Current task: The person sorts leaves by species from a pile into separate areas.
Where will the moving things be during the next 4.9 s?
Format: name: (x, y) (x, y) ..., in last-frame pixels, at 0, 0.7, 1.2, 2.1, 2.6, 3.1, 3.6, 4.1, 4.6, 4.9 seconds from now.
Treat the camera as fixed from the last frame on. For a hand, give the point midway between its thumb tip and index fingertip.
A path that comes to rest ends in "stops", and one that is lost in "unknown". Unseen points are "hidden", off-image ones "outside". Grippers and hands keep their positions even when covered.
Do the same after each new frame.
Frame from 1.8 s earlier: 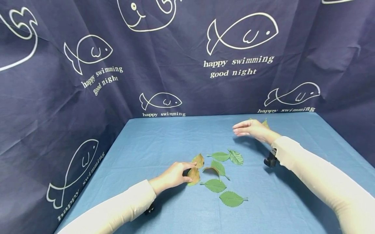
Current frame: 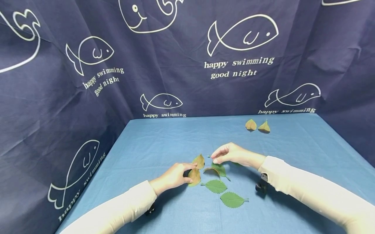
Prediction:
yellow-brown leaf: (212, 172) (212, 172) (210, 171) (215, 167) (215, 162) (220, 156) (225, 152) (231, 148) (245, 141) (250, 140)
right hand: (217, 160) (215, 168) (216, 169) (218, 161) (220, 158) (225, 153) (230, 149) (236, 144) (250, 138) (255, 137)

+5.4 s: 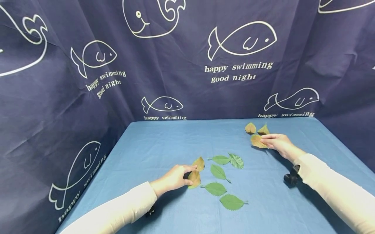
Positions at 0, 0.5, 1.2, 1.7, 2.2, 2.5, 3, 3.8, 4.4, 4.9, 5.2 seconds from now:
yellow-brown leaf: (258, 142) (267, 140) (274, 137) stops
right hand: (264, 139) (273, 137) (281, 136) (282, 136) (288, 134) (287, 130) (282, 129) (275, 126) (259, 126) (250, 128) (245, 130)

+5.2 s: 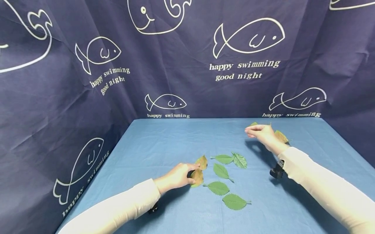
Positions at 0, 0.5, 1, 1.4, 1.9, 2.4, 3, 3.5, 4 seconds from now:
yellow-brown leaf: (202, 162) (202, 162) (202, 162) (202, 162) (202, 162) (202, 163) (202, 162) (203, 160) (208, 155)
right hand: (250, 130) (239, 131) (224, 138) (215, 145) (209, 152) (206, 157) (207, 155) (209, 153) (215, 149)

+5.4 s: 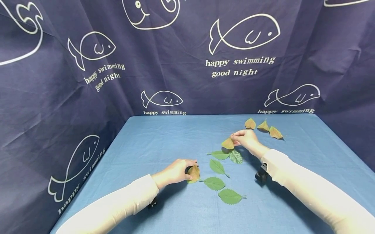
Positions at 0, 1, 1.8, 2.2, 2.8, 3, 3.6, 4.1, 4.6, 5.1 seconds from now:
yellow-brown leaf: (228, 144) (244, 135) (255, 136) (256, 135) stops
right hand: (235, 138) (254, 130) (264, 131) (266, 131) (267, 130) (267, 130) (268, 125) (256, 125) (247, 127) (239, 131)

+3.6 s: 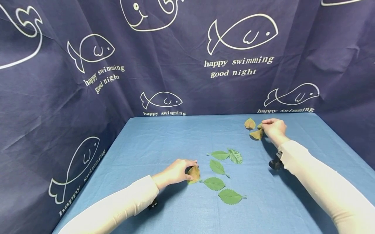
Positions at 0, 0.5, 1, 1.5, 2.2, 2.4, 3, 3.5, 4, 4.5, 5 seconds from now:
right hand: (268, 125) (255, 125) (246, 127) (239, 131) (224, 142) (218, 146) (209, 155) (205, 164) (200, 170) stops

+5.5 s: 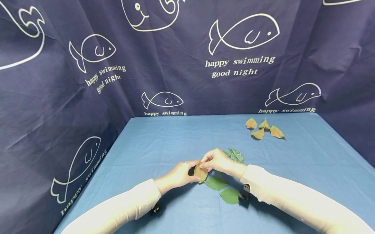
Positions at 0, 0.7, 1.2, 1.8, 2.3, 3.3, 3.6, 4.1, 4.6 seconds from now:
yellow-orange leaf with a green edge: (200, 172) (209, 162) (220, 147) (237, 133) (243, 130) (246, 132) stops
left hand: (204, 171) (209, 173) (210, 175) (210, 175) (209, 175) (214, 176) stops
right hand: (204, 166) (212, 157) (225, 142) (245, 130) (252, 128) (255, 129) (254, 131) (254, 131) (258, 125)

